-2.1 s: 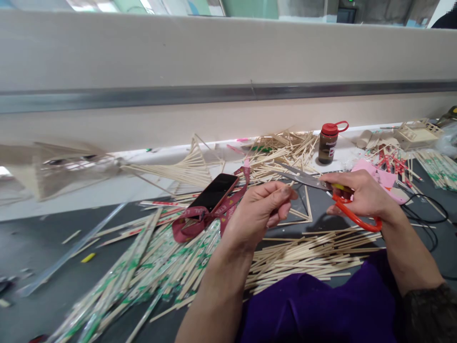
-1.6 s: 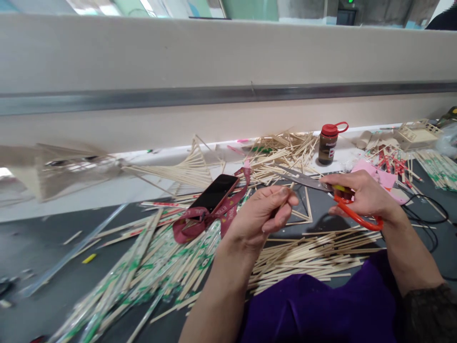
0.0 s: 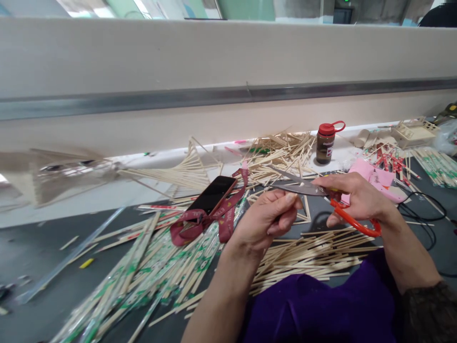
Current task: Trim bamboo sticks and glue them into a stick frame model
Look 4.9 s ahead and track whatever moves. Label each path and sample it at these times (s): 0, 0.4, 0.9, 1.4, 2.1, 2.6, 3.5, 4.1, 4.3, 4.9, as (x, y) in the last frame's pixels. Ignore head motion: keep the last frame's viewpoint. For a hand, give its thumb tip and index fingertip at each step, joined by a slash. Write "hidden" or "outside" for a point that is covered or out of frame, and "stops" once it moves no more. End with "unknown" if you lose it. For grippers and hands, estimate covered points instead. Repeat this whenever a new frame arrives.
scissors with red and yellow handles: (328, 193) (321, 185) (325, 187) (329, 190) (318, 186) (321, 188) (329, 196) (320, 187) (324, 188) (331, 191)
thin bamboo stick: (294, 193) (289, 182) (292, 186) (294, 191) (290, 191) (290, 192) (301, 205) (291, 186) (293, 187) (301, 196)
left hand: (303, 195)/(297, 211) (288, 187)/(289, 188) (298, 190)/(295, 197) (301, 195)/(297, 208) (288, 191)/(292, 198) (292, 193)/(291, 209) (306, 206)/(299, 216) (290, 189)/(291, 195) (296, 190)/(293, 201) (307, 201)/(300, 215)
right hand: (324, 231)/(307, 187) (309, 213)/(305, 181) (316, 218)/(306, 184) (323, 220)/(311, 185) (306, 218)/(304, 177) (312, 226)/(303, 178) (325, 232)/(308, 189) (308, 219)/(303, 180) (313, 219)/(306, 180) (326, 213)/(311, 186)

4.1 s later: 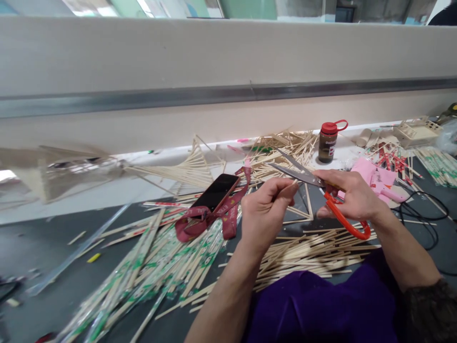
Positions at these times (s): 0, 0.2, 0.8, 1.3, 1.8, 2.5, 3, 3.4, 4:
scissors with red and yellow handles: (323, 185) (327, 186) (334, 189) (323, 184) (330, 187) (318, 184) (329, 190) (336, 193) (328, 189)
thin bamboo stick: (294, 183) (297, 185) (305, 193) (293, 179) (299, 187) (287, 178) (295, 186) (302, 195) (292, 185)
left hand: (293, 186)/(295, 192) (300, 187)/(297, 197) (311, 197)/(303, 211) (292, 185)/(291, 186) (306, 189)/(298, 200) (286, 181)/(285, 184) (298, 188)/(294, 200) (306, 195)/(302, 210) (296, 189)/(292, 199)
right hand: (311, 215)/(306, 177) (316, 216)/(309, 178) (329, 210)/(314, 183) (316, 204)/(309, 176) (326, 205)/(312, 182) (312, 205)/(306, 179) (324, 209)/(310, 183) (332, 209)/(316, 189) (327, 204)/(311, 185)

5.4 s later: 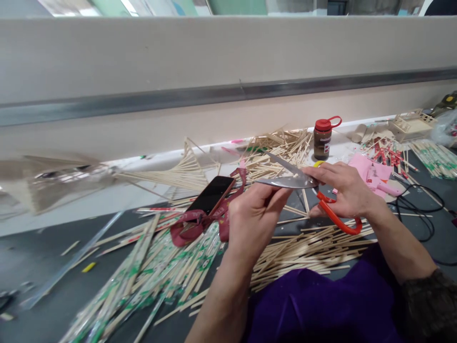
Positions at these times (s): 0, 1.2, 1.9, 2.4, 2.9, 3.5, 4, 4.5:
scissors with red and yellow handles: (313, 184) (320, 186) (313, 185) (320, 187) (322, 185) (316, 186) (323, 188) (320, 182)
thin bamboo stick: (286, 189) (290, 193) (281, 179) (288, 187) (291, 191) (283, 182) (289, 193) (287, 182)
left hand: (288, 188)/(287, 197) (297, 194)/(294, 206) (280, 183)/(280, 186) (294, 189)/(287, 201) (298, 190)/(293, 203) (282, 186)/(284, 193) (297, 195)/(290, 209) (292, 186)/(290, 193)
right hand: (305, 219)/(299, 174) (317, 224)/(303, 179) (299, 212)/(298, 175) (311, 220)/(303, 180) (314, 217)/(306, 180) (306, 213)/(302, 179) (318, 207)/(307, 182) (317, 200)/(307, 177)

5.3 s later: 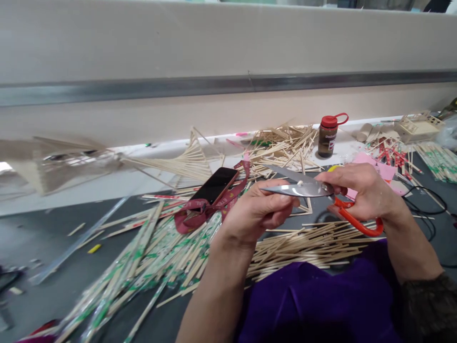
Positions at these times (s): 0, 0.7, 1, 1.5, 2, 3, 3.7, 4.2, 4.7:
scissors with red and yellow handles: (329, 191) (321, 182) (327, 183) (328, 179) (359, 156) (355, 201) (353, 208) stops
thin bamboo stick: (295, 195) (287, 175) (293, 182) (290, 173) (285, 171) (314, 183) (320, 190) (316, 185) (320, 184)
left hand: (296, 200)/(293, 209) (286, 177)/(285, 182) (301, 182)/(290, 193) (300, 173)/(296, 185) (295, 175)/(296, 185) (317, 190)/(316, 198) (317, 195)/(317, 202) (316, 192)/(313, 202) (317, 192)/(319, 196)
right hand: (327, 203)/(314, 186) (319, 200)/(308, 180) (323, 198)/(312, 177) (317, 206)/(313, 173) (342, 175)/(345, 144) (355, 212)/(360, 196) (324, 179)/(330, 195) (316, 173)/(333, 190) (322, 169)/(337, 189)

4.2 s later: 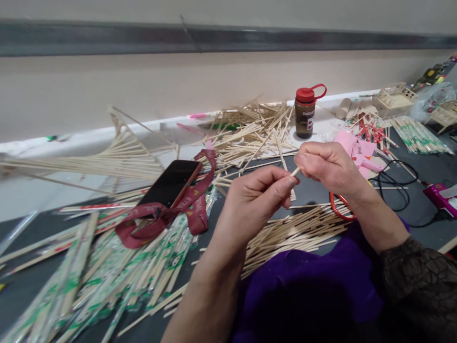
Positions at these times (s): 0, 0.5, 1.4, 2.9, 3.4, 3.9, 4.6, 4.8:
scissors with red and yellow handles: (334, 197) (334, 197) (337, 182) (279, 162) (279, 165) (279, 167) (283, 165) (284, 161)
thin bamboo stick: (295, 172) (299, 171) (306, 174) (237, 164) (239, 171) (250, 178) (254, 174) (252, 168)
left hand: (295, 180)/(293, 192) (296, 179)/(299, 184) (302, 182)/(304, 186) (241, 164)/(243, 166) (241, 168)/(245, 170) (254, 173)/(264, 176) (255, 170)/(259, 171) (252, 167)/(251, 173)
right hand: (292, 158)/(315, 176) (300, 152)/(319, 174) (354, 180)/(357, 179) (287, 192)/(284, 159) (283, 205)/(283, 169) (274, 208)/(282, 167) (283, 188)/(288, 167) (282, 188)/(291, 169)

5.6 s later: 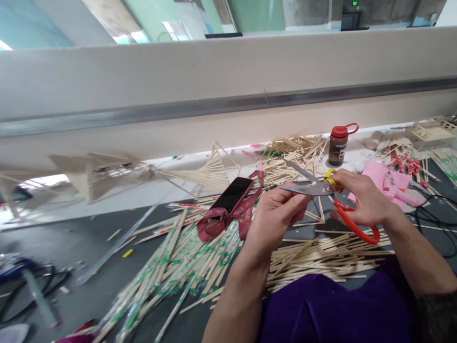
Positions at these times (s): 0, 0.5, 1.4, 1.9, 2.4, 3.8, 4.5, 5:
scissors with red and yellow handles: (329, 189) (334, 193) (328, 187) (334, 191) (330, 184) (356, 158) (394, 181) (361, 199)
thin bamboo stick: (307, 195) (313, 202) (304, 187) (311, 198) (303, 187) (276, 201) (268, 196) (281, 201)
left hand: (315, 192)/(303, 209) (319, 204)/(311, 210) (305, 190)/(304, 201) (316, 201)/(309, 209) (310, 189)/(306, 197) (267, 165)/(265, 170) (252, 159)/(250, 167) (276, 166)/(273, 173)
right hand: (330, 210)/(330, 192) (335, 213)/(336, 194) (327, 211)/(333, 197) (335, 213)/(336, 196) (330, 206)/(339, 195) (346, 181)/(341, 175) (373, 183)/(380, 185) (365, 209)/(375, 207)

